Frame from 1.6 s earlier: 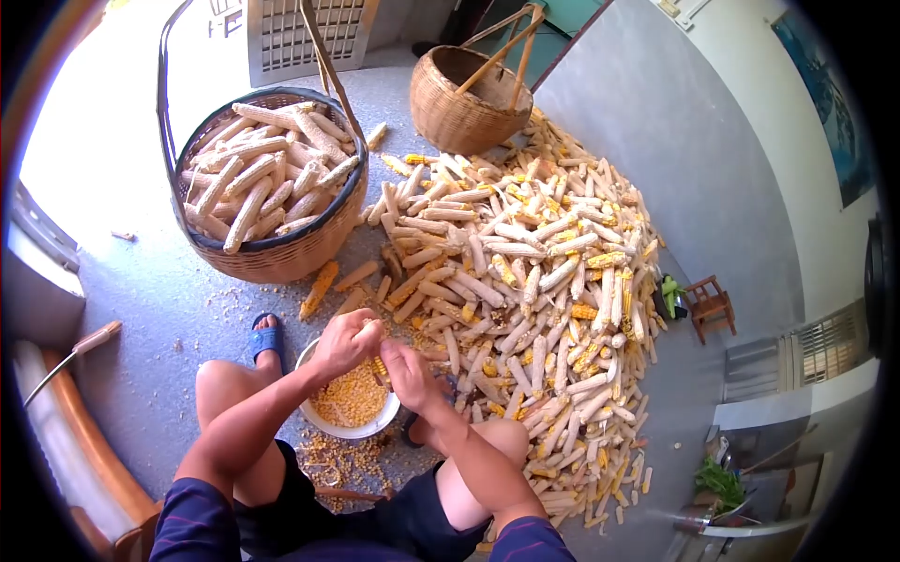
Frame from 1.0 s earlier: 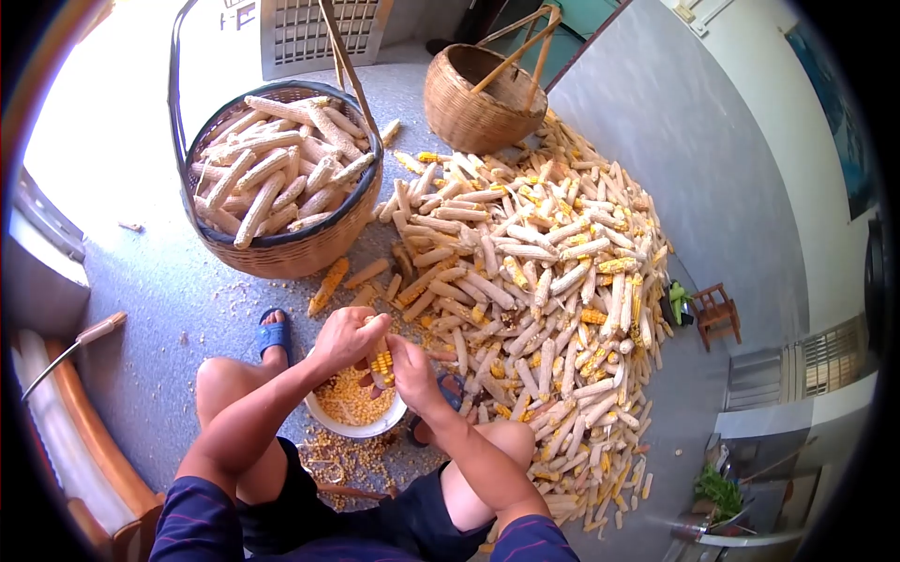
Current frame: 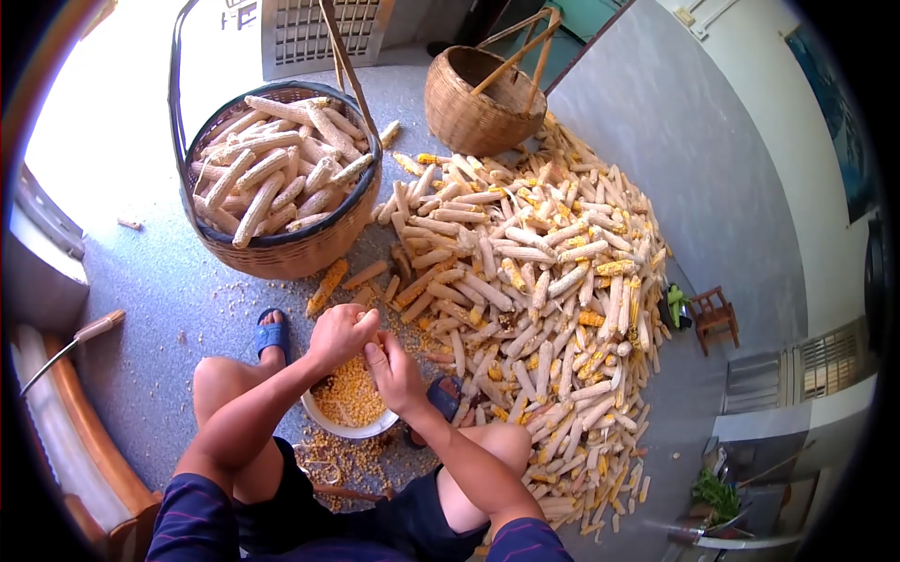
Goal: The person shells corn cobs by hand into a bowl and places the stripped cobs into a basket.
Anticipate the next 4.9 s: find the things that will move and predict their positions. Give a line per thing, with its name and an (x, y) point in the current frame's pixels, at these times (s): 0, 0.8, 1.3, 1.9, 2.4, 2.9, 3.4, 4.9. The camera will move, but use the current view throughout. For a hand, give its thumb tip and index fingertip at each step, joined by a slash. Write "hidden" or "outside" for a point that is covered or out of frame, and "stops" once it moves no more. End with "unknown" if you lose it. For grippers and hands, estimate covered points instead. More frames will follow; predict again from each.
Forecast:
left hand: (370, 310)/(365, 329) (368, 314)/(359, 331) (372, 316)/(362, 330) (389, 323)/(384, 311) (376, 321)/(386, 305) (370, 316)/(381, 314) (375, 321)/(384, 314) (384, 317)/(369, 329)
right hand: (372, 343)/(370, 333) (390, 332)/(376, 347) (372, 351)/(379, 339) (390, 338)/(376, 335) (394, 339)/(386, 322) (377, 347)/(385, 320) (376, 352)/(379, 326) (363, 363)/(367, 365)

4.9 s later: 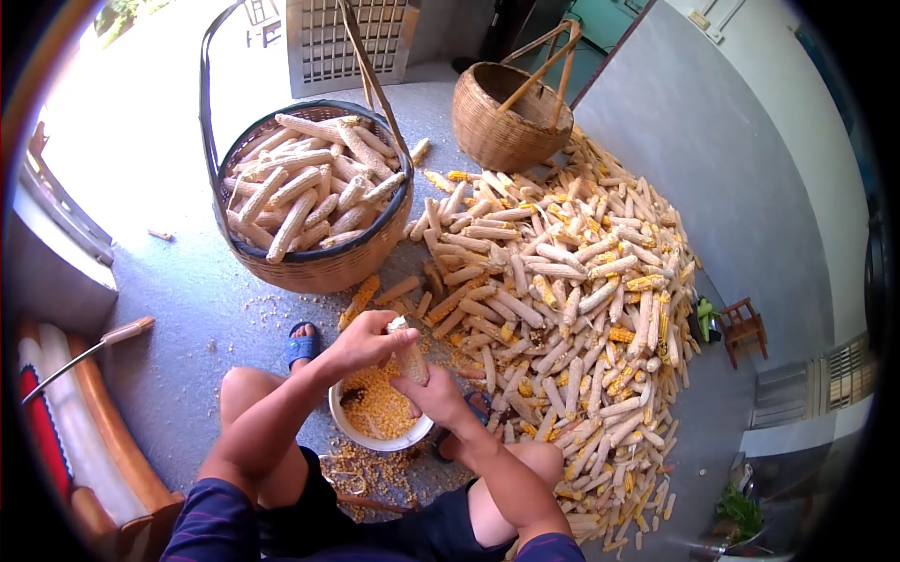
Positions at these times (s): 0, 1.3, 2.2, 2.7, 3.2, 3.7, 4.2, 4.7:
curved bare corn cob: hidden (473, 353) (404, 334) (287, 131) (313, 135) (313, 135) hidden hidden
long corn cob with yellow tip: (485, 326) (485, 326) (485, 326) (485, 326) (484, 327) (468, 326) (465, 354) (471, 343)
pale corn husk strip: hidden hidden (379, 363) (298, 248) (395, 294) hidden hidden hidden
left hand: (417, 333)/(401, 345) (396, 363)/(404, 346) (373, 269)/(378, 303) (277, 222)/(282, 213) (343, 269)/(346, 255) (382, 291)/(392, 293) (450, 358)/(452, 364) (443, 359)/(454, 362)
right hand: (395, 378)/(399, 380) (478, 353)/(469, 358) (406, 376)/(411, 367) (419, 350)/(413, 349) (487, 344)/(488, 330) (481, 321)/(475, 324) (483, 316)/(464, 315) (499, 301)/(481, 301)

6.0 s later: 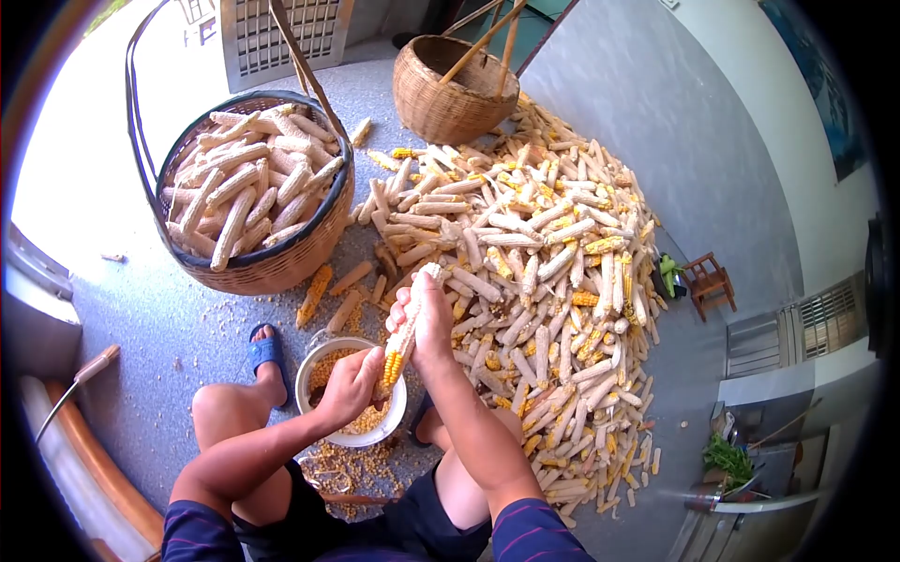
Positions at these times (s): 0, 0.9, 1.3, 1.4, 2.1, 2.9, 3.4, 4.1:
long corn cob with yellow tip: (408, 325) (406, 325) (403, 333) (404, 331) (404, 334) (399, 330) (411, 342) (415, 330)
left hand: (375, 350)/(389, 372) (380, 351)/(388, 375) (373, 352)/(387, 370) (373, 353)/(389, 368) (384, 368)/(391, 366) (385, 367)/(377, 381) (387, 396)/(388, 389) (391, 382)/(401, 398)
right hand: (430, 274)/(415, 280) (422, 277)/(414, 286) (416, 279)/(409, 292) (418, 279)/(411, 293) (422, 278)/(413, 291) (400, 289)/(404, 296) (429, 286)/(418, 295) (458, 278)/(436, 273)

